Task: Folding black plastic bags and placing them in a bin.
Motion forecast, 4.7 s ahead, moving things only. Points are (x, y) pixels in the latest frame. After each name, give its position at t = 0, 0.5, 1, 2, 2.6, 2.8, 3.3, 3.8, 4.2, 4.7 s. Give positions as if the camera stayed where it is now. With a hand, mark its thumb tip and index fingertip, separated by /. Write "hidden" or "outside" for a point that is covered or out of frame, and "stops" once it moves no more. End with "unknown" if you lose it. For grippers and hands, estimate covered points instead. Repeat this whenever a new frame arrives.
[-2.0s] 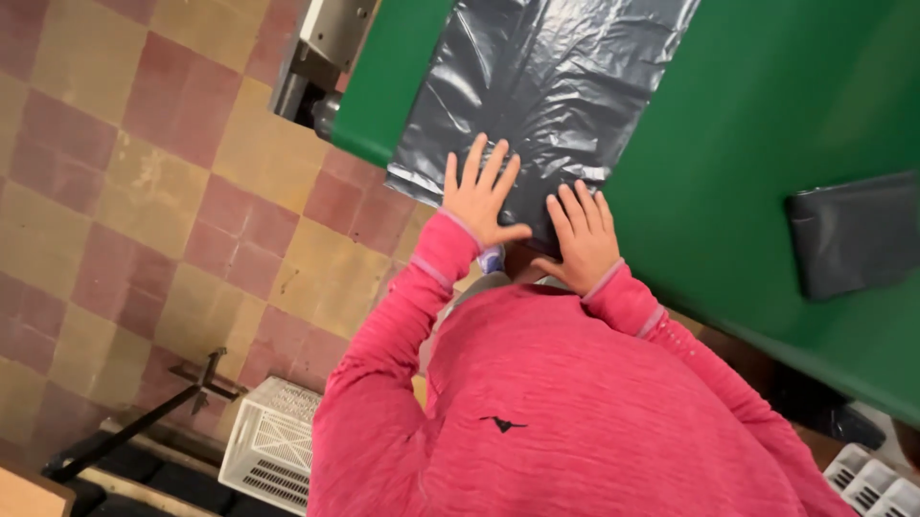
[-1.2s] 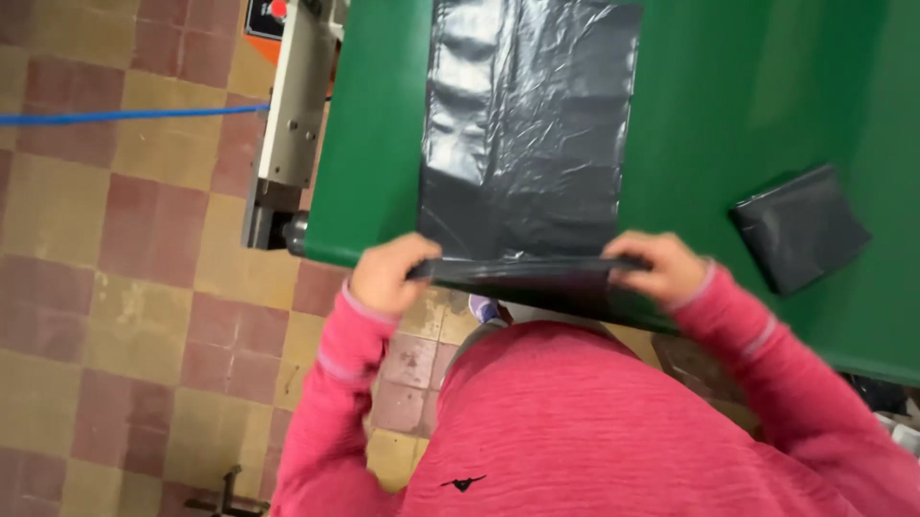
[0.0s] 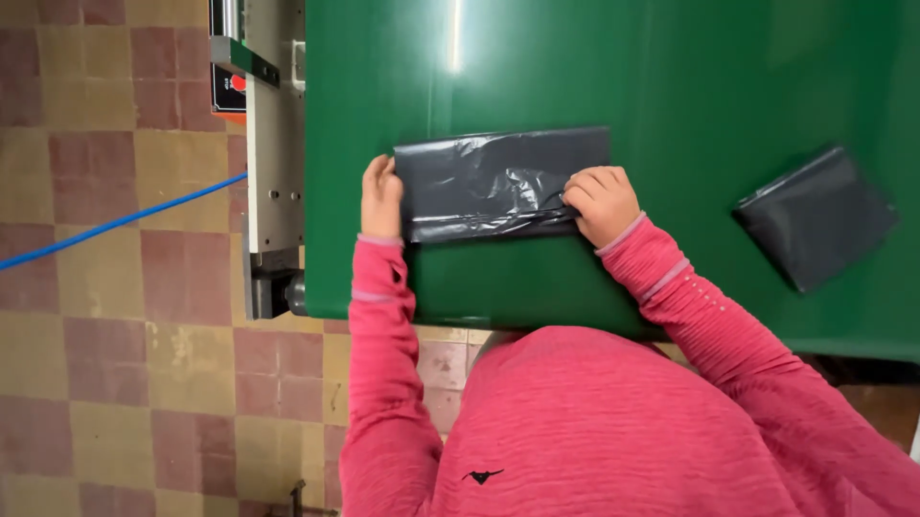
black plastic bag: (500, 184) (570, 207) (567, 192) (845, 207) outside outside outside hidden hidden hidden
black plastic bag: hidden hidden hidden hidden hidden hidden hidden (522, 48) (522, 48) (413, 199)
left hand: (393, 177)/(384, 156) (537, 287)/(535, 275) (538, 179)/(506, 171) (828, 181)/(819, 136) outside outside outside (624, 356)/(622, 316) (412, 273)/(407, 251) (368, 243)/(369, 228)
right hand: (578, 204)/(568, 199) (540, 288)/(522, 258) (589, 201)/(587, 202) (872, 219)/outside outside outside outside (915, 380)/outside (542, 345)/(545, 326) (493, 285)/(459, 291)

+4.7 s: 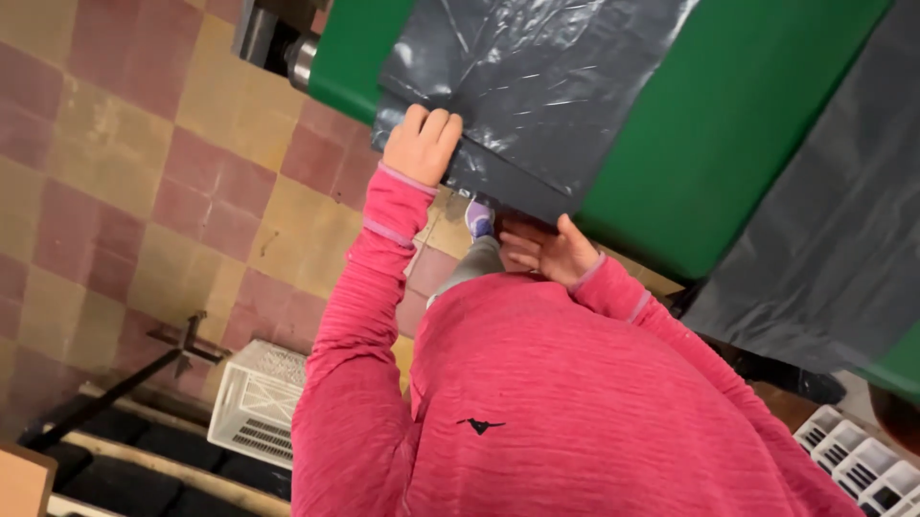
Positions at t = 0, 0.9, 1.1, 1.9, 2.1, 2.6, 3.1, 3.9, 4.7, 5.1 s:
black plastic bag: (529, 89) (505, 69) (545, 55) (561, 40) (549, 25) (568, 28) (588, 69) (630, 72) stops
black plastic bag: (834, 230) (834, 230) (834, 230) (834, 230) (834, 230) (834, 230) (834, 230) (834, 230) outside (847, 86)
left hand: (445, 138)/(453, 119) (446, 194)/(453, 162) (420, 196)/(429, 179) outside outside outside (510, 146)/(503, 142) (656, 230)/(698, 167) (887, 33)/(885, 18) outside
right hand: (565, 216)/(515, 220) (552, 182)/(585, 144) (593, 217)/(648, 153) outside outside (630, 92)/(625, 76) (525, 169)/(519, 127) (816, 263)/(820, 259) outside outside

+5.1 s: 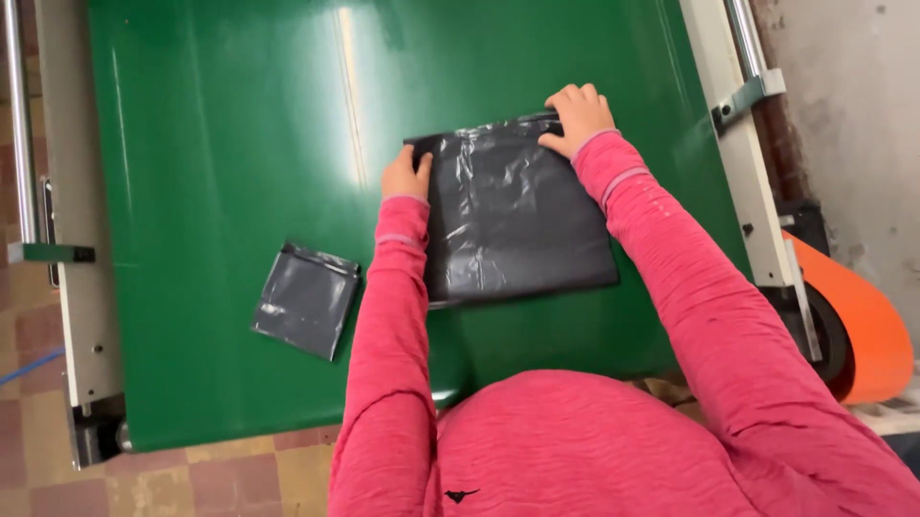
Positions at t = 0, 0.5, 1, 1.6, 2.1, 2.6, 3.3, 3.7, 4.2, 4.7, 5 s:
black plastic bag: (515, 211) (496, 230) (528, 218) (545, 218) (582, 247) (376, 261) (513, 308) (883, 436) (914, 424) hidden hidden
left hand: (427, 150)/(410, 143) (359, 212)/(429, 197) (478, 282)/(469, 252) (497, 177)/(510, 211) (532, 258)/(512, 246) (337, 253)/(309, 246) (505, 322)/(508, 311) (547, 372)/(546, 354) (489, 362)/(482, 346) (374, 402)/(351, 374) (285, 391)/(272, 373)
right hand: (543, 134)/(550, 108) (562, 211)/(557, 205) (583, 275)/(573, 254) (572, 258)/(568, 239) (580, 263)/(592, 239) (373, 278)/(396, 237) (539, 315)/(560, 282) outside (903, 450)/outside (408, 422)/(404, 383) (367, 418)/(363, 372)

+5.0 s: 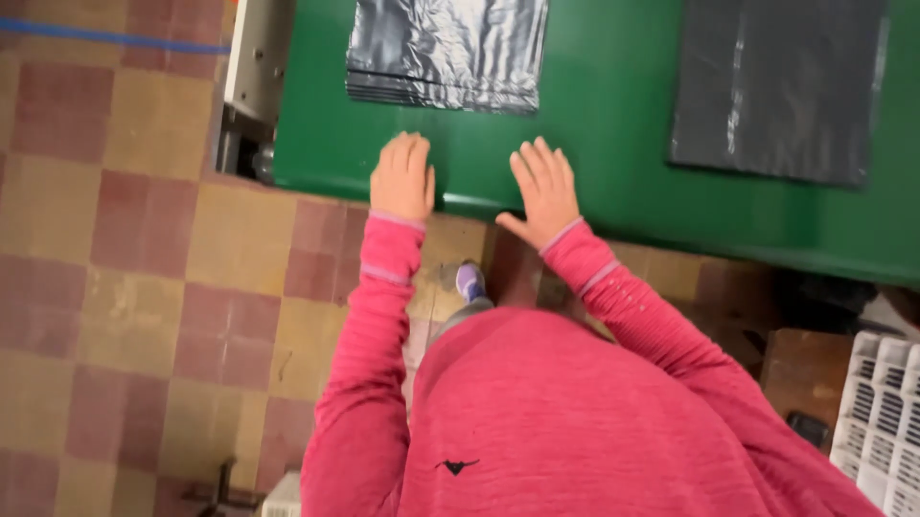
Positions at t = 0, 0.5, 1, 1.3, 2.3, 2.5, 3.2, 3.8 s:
black plastic bag: (447, 52) (442, 116) (430, 111) (431, 104) (421, 116) (417, 104) (427, 105) (446, 145)
left hand: (428, 167)/(424, 138) (394, 165)/(401, 142) (397, 178)/(400, 171) (376, 203)/(381, 186) (340, 56)/(314, 27) (379, 75)/(391, 78) (368, 170)/(356, 138) (386, 110)/(397, 136)
right hand: (500, 217)/(516, 153) (500, 188)/(493, 147) (493, 190)/(485, 160) (504, 213)/(494, 200) (460, 45)/(462, 14) (450, 36)/(447, 20) (499, 149)/(494, 137) (476, 167)/(470, 158)

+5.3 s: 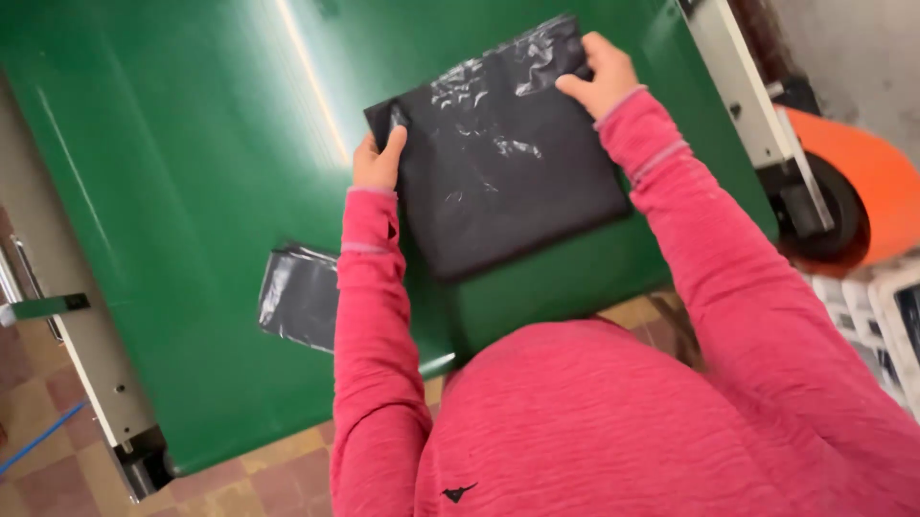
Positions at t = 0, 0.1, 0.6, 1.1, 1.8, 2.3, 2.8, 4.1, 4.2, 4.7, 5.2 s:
black plastic bag: (499, 148) (498, 157) (485, 162) (517, 157) (547, 169) (570, 179) (459, 190) (670, 296) (861, 358) (897, 336) outside
left hand: (399, 130)/(400, 123) (410, 139)/(390, 138) (435, 148)/(423, 145) (412, 186)/(421, 167) (511, 253)/(501, 250) (533, 163)/(510, 161) (387, 228)/(380, 218) (452, 324)/(437, 301) (471, 318)/(461, 295) (729, 416)/(766, 393) outside
right hand: (559, 82)/(571, 56) (542, 81)/(558, 49) (481, 73)/(481, 57) (587, 168)/(580, 162) (532, 253)/(513, 231) (591, 206)/(587, 182) (471, 210)/(471, 178) (713, 336)/(713, 341) outside outside (860, 368)/(893, 347)

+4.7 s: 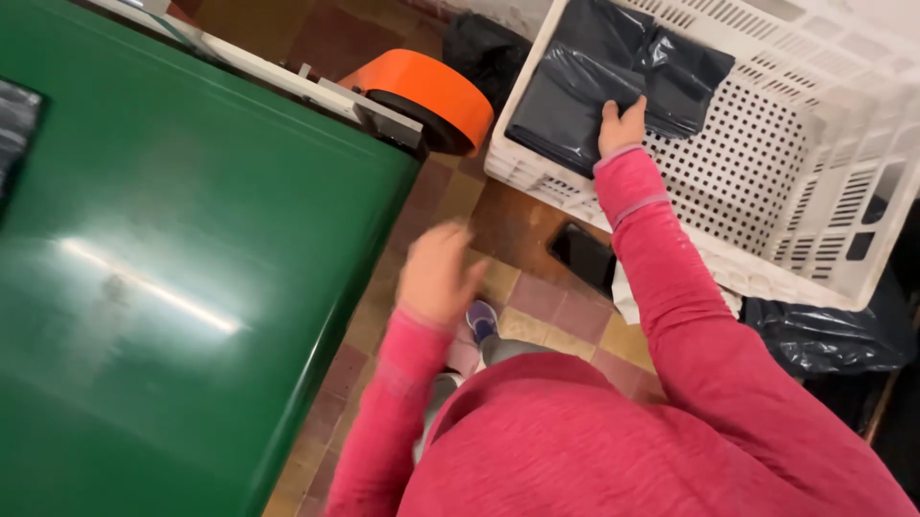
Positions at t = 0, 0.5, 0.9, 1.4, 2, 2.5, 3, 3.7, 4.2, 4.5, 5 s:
black plastic bag: (572, 98) (580, 69) (567, 173) hidden hidden hidden hidden hidden hidden hidden hidden
black plastic bag: (14, 132) (14, 132) (14, 132) (240, 343) (167, 463) (192, 399) (166, 429) (163, 429) (223, 395) (233, 394) (259, 478)
left hand: (481, 265)/(468, 229) (623, 105)/(606, 73) (456, 335)/(439, 310) (327, 467)/(313, 448) outside (120, 433)/(120, 442) (180, 427)/(187, 396) (246, 459)/(211, 461) (199, 383)/(252, 394) (208, 399)/(203, 406) outside
right hand: (612, 98)/(630, 77) (581, 136)/(583, 104) (515, 239)/(521, 231) (408, 261)/(418, 240) (332, 255)/(336, 280) (142, 309)/(125, 280) (139, 344)/(116, 342) (289, 363)/(257, 363) (332, 378)/(316, 379) (308, 343)/(302, 341) outside

